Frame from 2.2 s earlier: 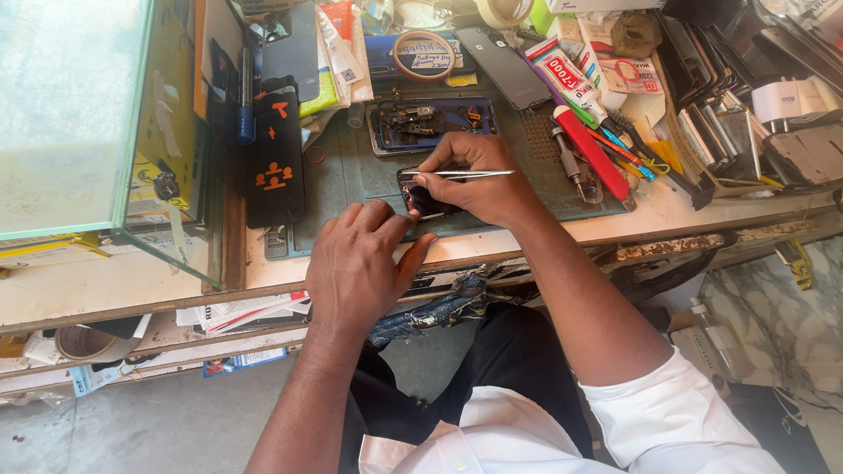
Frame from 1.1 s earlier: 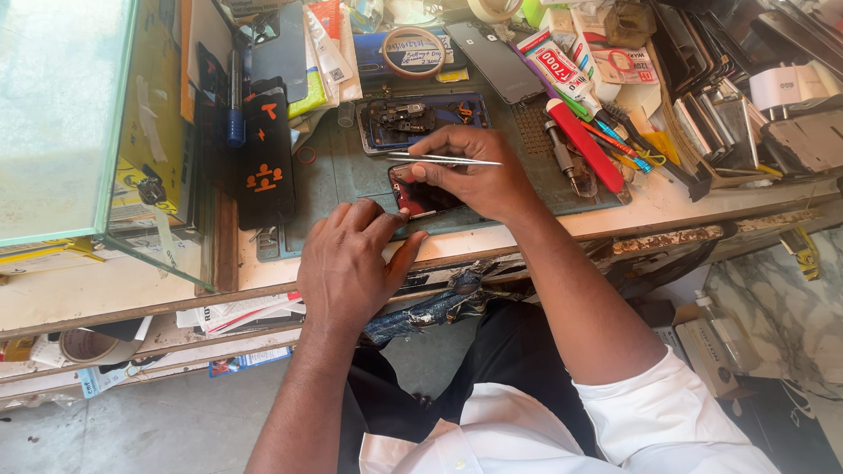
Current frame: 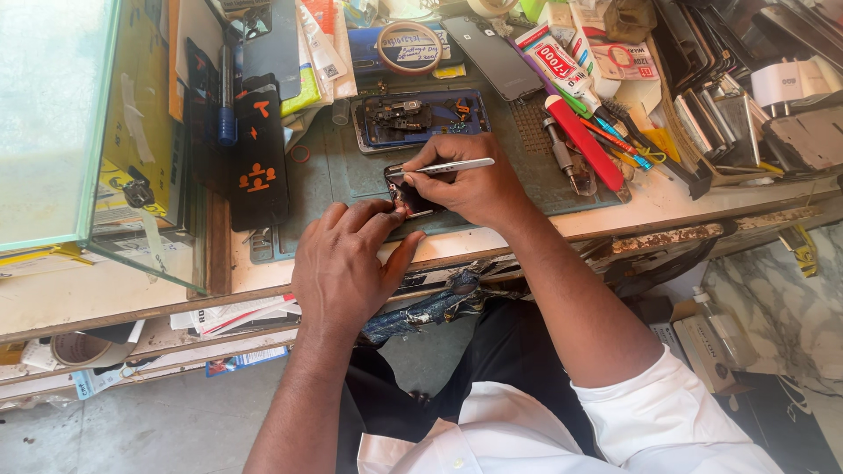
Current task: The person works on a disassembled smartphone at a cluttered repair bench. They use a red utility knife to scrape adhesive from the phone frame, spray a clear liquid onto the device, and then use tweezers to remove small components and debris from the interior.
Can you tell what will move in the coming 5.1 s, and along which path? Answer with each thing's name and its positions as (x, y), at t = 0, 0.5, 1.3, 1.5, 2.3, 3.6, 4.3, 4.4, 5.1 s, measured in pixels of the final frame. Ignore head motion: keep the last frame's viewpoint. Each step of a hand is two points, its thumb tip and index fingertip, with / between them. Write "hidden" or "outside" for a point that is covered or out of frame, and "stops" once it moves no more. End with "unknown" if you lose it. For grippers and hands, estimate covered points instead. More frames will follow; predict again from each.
silver metal tweezers: (443, 167) (442, 168) (431, 183) (435, 179) (518, 157) (572, 150) (582, 156) (581, 157) (562, 171)
dark red and pale phone back panel: (421, 192) (421, 192) (412, 192) (409, 192) (445, 181) stops
left hand: (418, 237)/(397, 215) (418, 236)/(396, 216) (417, 236)/(397, 217) (417, 234)/(398, 215) (417, 235)/(399, 217) (447, 209)/(416, 209) (446, 209)/(411, 213) (446, 208)/(411, 211) (448, 219)/(426, 196)
right hand: (410, 178)/(414, 171) (408, 178)/(411, 168) (402, 183)/(407, 171) (404, 180)/(411, 169) (483, 153)/(490, 147) (537, 171)/(544, 165) (542, 172)/(541, 173) (543, 172)/(542, 173) (532, 174)/(529, 171)

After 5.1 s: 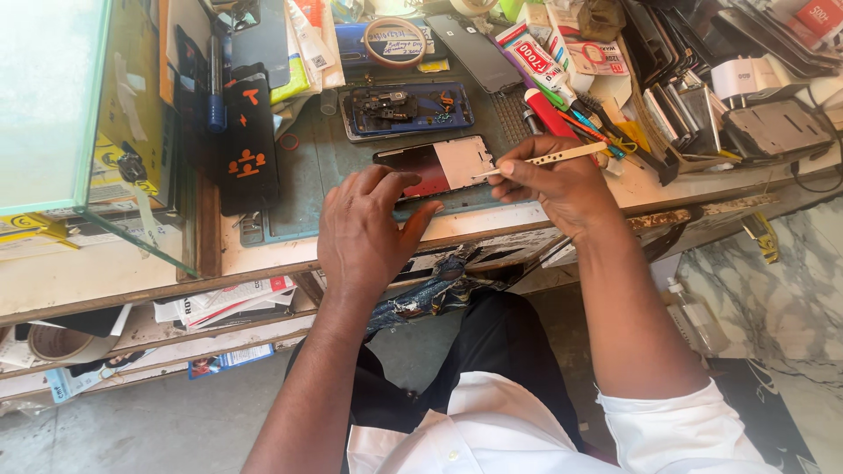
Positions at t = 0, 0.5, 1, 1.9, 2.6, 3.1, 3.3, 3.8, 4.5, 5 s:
silver metal tweezers: (541, 161) (547, 175) (545, 175) (511, 180) (507, 188) (492, 206) (483, 206) (482, 207) (490, 215) (507, 200)
left hand: (434, 206)/(412, 184) (428, 203)/(410, 193) (436, 206)/(413, 186) (421, 197)/(412, 194) (3, 79)/outside (287, 151)/(278, 144) (363, 180)/(355, 172) (375, 197)/(369, 189) (421, 215)/(417, 206) (139, 148)/(135, 142)
right hand: (513, 164)/(511, 162) (507, 183)/(511, 175) (510, 177)/(509, 174) (479, 182)/(477, 181) (475, 188)/(473, 185) (458, 211)/(459, 204) (448, 213)/(450, 204) (446, 212)/(447, 205) (453, 221)/(455, 209) (479, 203)/(475, 192)

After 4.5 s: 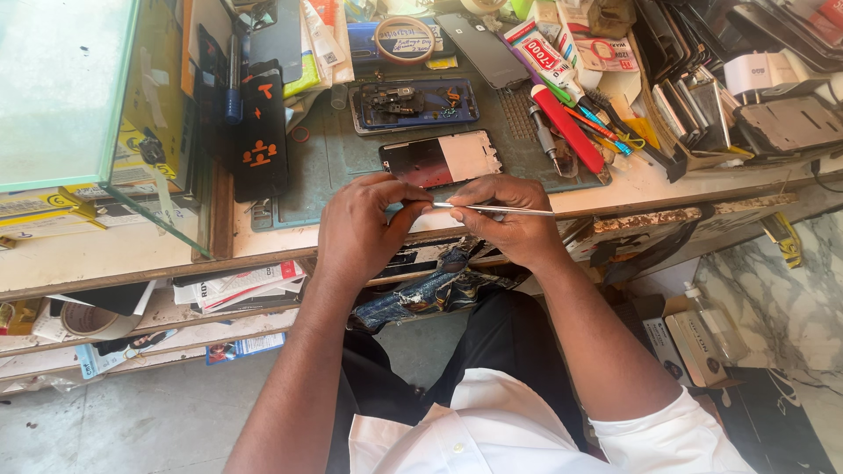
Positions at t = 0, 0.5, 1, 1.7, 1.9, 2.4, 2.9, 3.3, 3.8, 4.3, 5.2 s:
silver metal tweezers: (494, 209) (511, 194) (509, 187) (446, 165) (447, 168) (444, 172) (451, 173) (432, 142) (488, 116) (518, 121) (436, 145)
dark red and pale phone back panel: (440, 159) (440, 159) (440, 159) (440, 159) (440, 159) (402, 148) (406, 149) (419, 162) (438, 150) (447, 149) (410, 156)
left hand: (425, 207)/(422, 199) (159, 134)/(155, 128) (89, 120)/(86, 101) (368, 183)/(376, 157) (364, 180)/(378, 154) (362, 181)/(378, 165) (363, 184)/(378, 168) (388, 172)/(380, 168) (390, 176)/(377, 161) stops
right hand: (457, 214)/(459, 203) (482, 197)/(480, 186) (480, 184)/(476, 172) (412, 176)/(412, 170) (411, 179)/(412, 172) (411, 183)/(409, 175) (413, 197)/(413, 186) (412, 180)/(406, 174) (479, 167)/(471, 164) (514, 165)/(506, 163) (410, 183)/(405, 178)

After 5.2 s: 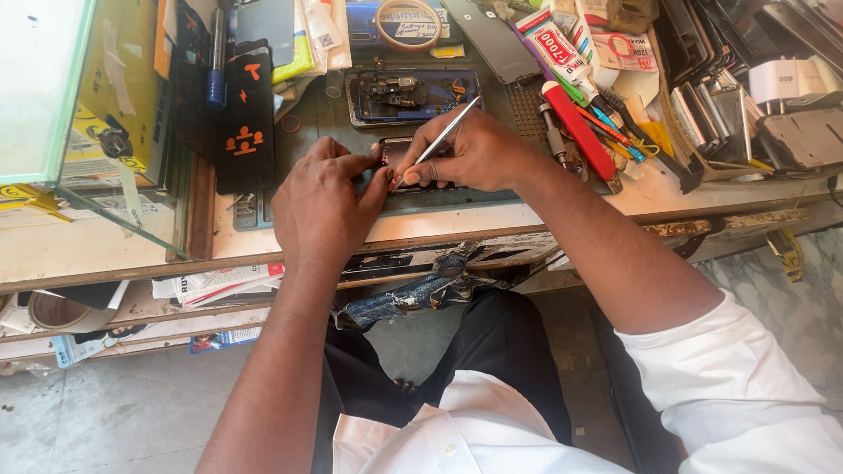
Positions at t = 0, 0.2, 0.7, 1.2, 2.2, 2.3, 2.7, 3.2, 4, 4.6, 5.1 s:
silver metal tweezers: (437, 141) (447, 137) (444, 144) (445, 180) (506, 118) (518, 114) (514, 124) (533, 139) (488, 192) (513, 176) (570, 167)
dark red and pale phone back panel: (411, 162) (408, 160) (410, 159) (421, 154) (443, 161) stops
left hand: (385, 173)/(375, 156) (386, 172)/(374, 156) (378, 169)/(374, 162) (371, 170)/(373, 164) (393, 168)/(379, 153) (392, 170)/(378, 149) (390, 170)/(375, 152) (396, 164)/(377, 141) (407, 203)/(403, 193) (13, 99)/(26, 90) (353, 174)/(346, 140)
right hand: (409, 181)/(403, 175) (421, 180)/(417, 173) (412, 182)/(411, 172) (403, 194)/(406, 177) (485, 174)/(482, 168) (502, 174)/(498, 169) (515, 174)/(508, 168) (496, 161)/(506, 145) (454, 203)/(458, 187) (470, 185)/(475, 164) (532, 152)/(536, 140)

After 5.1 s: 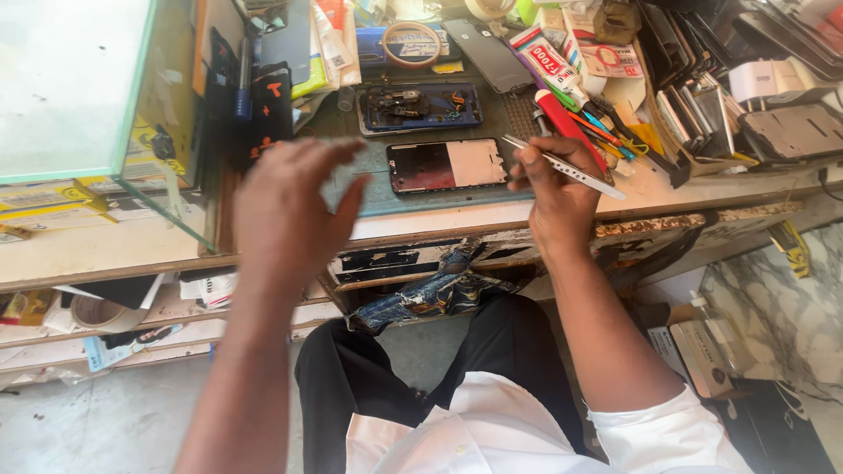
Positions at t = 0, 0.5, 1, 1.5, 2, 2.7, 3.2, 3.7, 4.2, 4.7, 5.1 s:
silver metal tweezers: (564, 167) (547, 165) (566, 169) (494, 184) (462, 187) (462, 193) (452, 199) (462, 192) (513, 156) (539, 140) (485, 175)
dark red and pale phone back panel: (447, 166) (446, 168) (452, 178) (441, 193) (432, 202) (430, 205) (421, 208) (426, 206) (449, 194) (456, 190) (436, 202)
left hand: (363, 176)/(356, 145) (420, 203)/(383, 142) (446, 216)/(394, 169) (444, 250)/(378, 186) (446, 244)/(386, 205) (445, 242)/(386, 203) (444, 240)/(386, 204) (449, 237)/(389, 192) stops
right hand: (528, 154)/(531, 144) (518, 157)/(520, 143) (540, 157)/(541, 140) (462, 189)/(462, 175) (426, 203)/(426, 192) (423, 208)/(426, 198) (418, 205)/(415, 190) (425, 195)/(428, 184) (473, 164)/(476, 156) (497, 147)/(501, 143) (447, 180)/(450, 171)

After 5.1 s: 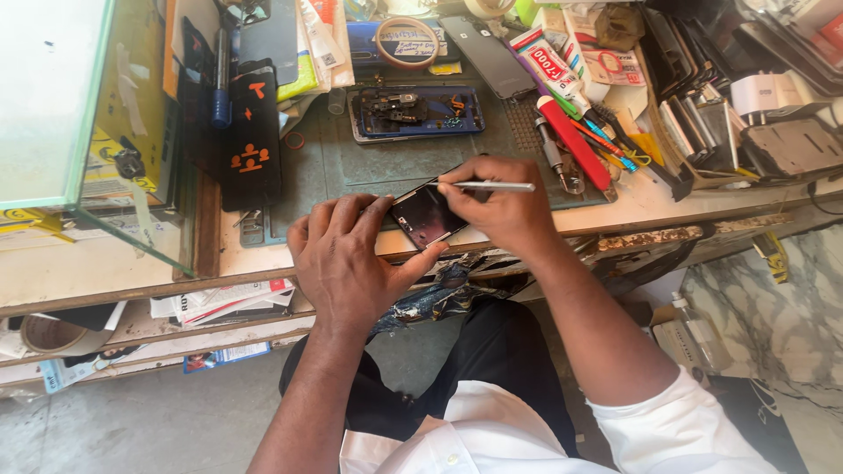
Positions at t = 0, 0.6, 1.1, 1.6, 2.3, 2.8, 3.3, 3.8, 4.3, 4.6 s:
silver metal tweezers: (485, 184) (527, 156) (475, 186) (500, 147) (489, 175) (485, 191) stops
dark red and pale phone back panel: (435, 213) (452, 201) (430, 214) (445, 206) (438, 210) stops
right hand: (444, 189)/(447, 180) (486, 161)/(489, 156) (436, 190)/(438, 182) (454, 167)/(460, 164) (451, 189)/(450, 176) (448, 197)/(447, 182) stops

